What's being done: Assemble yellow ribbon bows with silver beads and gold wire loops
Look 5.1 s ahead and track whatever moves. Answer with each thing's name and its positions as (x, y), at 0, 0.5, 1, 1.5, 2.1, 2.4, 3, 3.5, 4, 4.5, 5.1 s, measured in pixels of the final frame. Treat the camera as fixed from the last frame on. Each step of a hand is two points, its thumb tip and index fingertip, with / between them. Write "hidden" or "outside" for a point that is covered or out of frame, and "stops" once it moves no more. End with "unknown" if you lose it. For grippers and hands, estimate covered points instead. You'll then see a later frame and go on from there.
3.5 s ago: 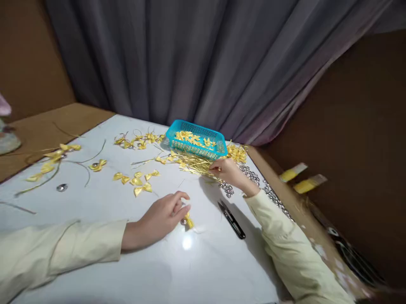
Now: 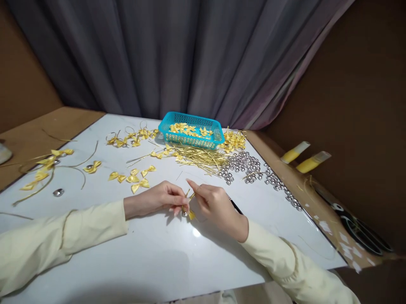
gold wire loop: (190, 197) (192, 200) (189, 199) (190, 207) (191, 206) (192, 208) (192, 205) (189, 199) stops
left hand: (191, 201)/(185, 212) (192, 202)/(184, 216) (187, 198)/(184, 206) (188, 205)/(185, 212) (189, 201)/(185, 213) (188, 209)/(188, 216) (188, 206)/(189, 214) (186, 196)/(188, 201) (186, 191)/(184, 203) (186, 195)/(189, 200) (186, 193)/(189, 199)
right hand: (199, 194)/(185, 181) (196, 196)/(186, 182) (189, 207)/(187, 199) (191, 205)/(192, 209) (191, 205)/(194, 210) (191, 208)/(194, 213) (193, 201)/(193, 206) (197, 193)/(190, 194) (198, 192)/(192, 194) (195, 193)/(193, 192) (197, 191)/(192, 188)

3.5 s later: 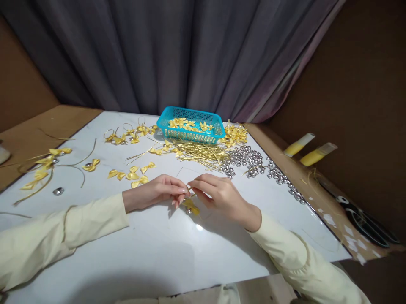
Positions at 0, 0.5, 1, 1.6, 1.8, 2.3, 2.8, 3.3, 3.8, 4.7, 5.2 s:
gold wire loop: (189, 195) (189, 194) (189, 195) (189, 194) (189, 194) (190, 193) (191, 192) (191, 194) (191, 193) (200, 180) (232, 210)
left hand: (186, 192)/(188, 197) (186, 188)/(185, 199) (186, 191)/(190, 197) (186, 189)/(189, 195) (186, 189)/(188, 195) (188, 188)/(185, 197) (188, 190)/(188, 195) (188, 192)/(189, 196) (186, 191)/(189, 196) (190, 185)/(188, 189) (196, 198)/(185, 208)
right hand: (197, 189)/(191, 190) (198, 188)/(192, 190) (195, 190)/(193, 188) (198, 187)/(192, 184) (199, 187)/(192, 186) (198, 188)/(194, 186) (198, 188)/(193, 184) (200, 187)/(193, 186) (200, 190)/(193, 188) (209, 177)/(202, 174) (241, 200)/(231, 204)

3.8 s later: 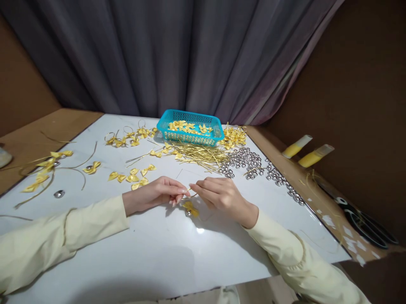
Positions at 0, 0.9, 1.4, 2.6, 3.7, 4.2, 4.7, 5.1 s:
yellow ribbon bow with silver bead: (190, 209) (190, 209) (190, 209) (196, 210) (196, 202) stops
gold wire loop: (191, 195) (199, 181) (231, 211) (219, 212) (199, 212) (201, 214) stops
left hand: (185, 193)/(189, 197) (189, 187)/(187, 191) (196, 200)/(185, 209) (197, 213)/(190, 219) (195, 203)/(194, 214) (192, 208)/(192, 217) (193, 207)/(189, 218) (198, 207)/(186, 216)
right hand: (199, 191)/(192, 190) (208, 179)/(201, 176) (239, 201)/(230, 206) (217, 206)/(212, 208) (200, 207)/(196, 214) (208, 206)/(199, 214) (205, 205)/(195, 211) (206, 206)/(198, 212)

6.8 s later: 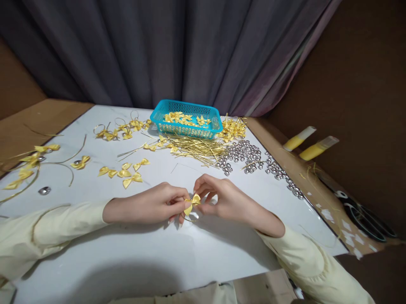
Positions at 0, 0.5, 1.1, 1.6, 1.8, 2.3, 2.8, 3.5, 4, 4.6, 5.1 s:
left hand: (191, 205)/(183, 219) (193, 207)/(185, 222) (195, 206)/(187, 224) (190, 223)/(185, 219) (193, 212)/(187, 220) (193, 207)/(190, 217) (192, 211)/(192, 212) (184, 226)/(195, 222) (189, 211)/(187, 218) (191, 209)/(193, 216) (189, 204)/(190, 213)
right hand: (198, 208)/(197, 195) (198, 210)/(195, 206) (192, 209)/(195, 207) (193, 212)/(196, 207) (196, 209)/(197, 206) (199, 206)/(199, 205) (197, 205)/(200, 200) (198, 211)/(197, 208) (197, 212)/(198, 207) (201, 209)/(198, 206) (195, 209)/(199, 202)

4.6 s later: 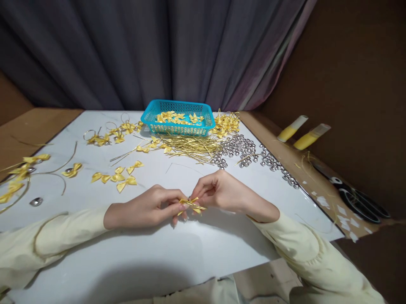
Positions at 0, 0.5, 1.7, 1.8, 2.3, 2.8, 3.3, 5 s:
yellow ribbon bow with silver bead: (190, 203) (188, 202) (181, 176) (179, 168) (180, 174) (181, 176) (184, 181) (173, 168)
gold wire loop: hidden hidden (183, 184) (182, 178) (177, 191) (179, 193) (186, 192) (177, 180)
needle with thin thread: hidden hidden (209, 203) (209, 194) (186, 200) (184, 199) (180, 201) hidden
left hand: (185, 208)/(189, 214) (183, 203)/(186, 212) (175, 183)/(177, 187) (171, 177)/(176, 180) (169, 182)/(180, 184) (169, 186)/(180, 189) (171, 191)/(179, 196) (164, 174)/(169, 182)
right hand: (195, 207)/(192, 204) (189, 207)/(193, 200) (227, 206)/(215, 201) (218, 180)/(213, 179) (189, 181)/(181, 188) (188, 188)/(178, 189) (182, 196)/(181, 195) (269, 128)/(270, 121)

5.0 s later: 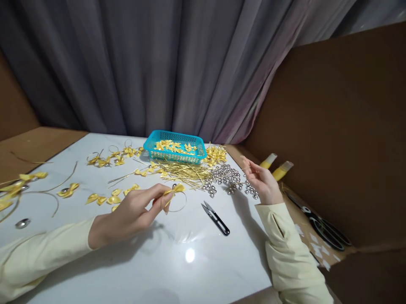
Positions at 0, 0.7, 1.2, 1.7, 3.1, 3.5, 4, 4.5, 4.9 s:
yellow ribbon bow with silver bead: (174, 191) (179, 198) (182, 208) (183, 213) (179, 215) (182, 219) (182, 221) (182, 221) (183, 227)
gold wire loop: (176, 202) (180, 205) (179, 206) (178, 209) (171, 204) (167, 207) (167, 209) (168, 211) (169, 218)
needle with thin thread: hidden hidden (194, 217) (192, 226) (188, 229) (187, 230) (188, 231) (189, 233) (191, 235)
left hand: (166, 196)/(169, 204) (174, 202)/(171, 215) (182, 208)/(173, 225) (181, 211)/(173, 227) (176, 214)/(174, 224) (178, 219)/(177, 231) (177, 220)/(176, 234) (177, 222)/(176, 235) (179, 230)/(173, 240)
right hand: (247, 162)/(247, 157) (211, 209)/(203, 209) (198, 221)/(193, 241) (196, 226)/(197, 254) (194, 230)/(188, 249) (193, 232)/(186, 250) (195, 234)/(190, 255) (194, 236)/(192, 259) (194, 238)/(196, 266)

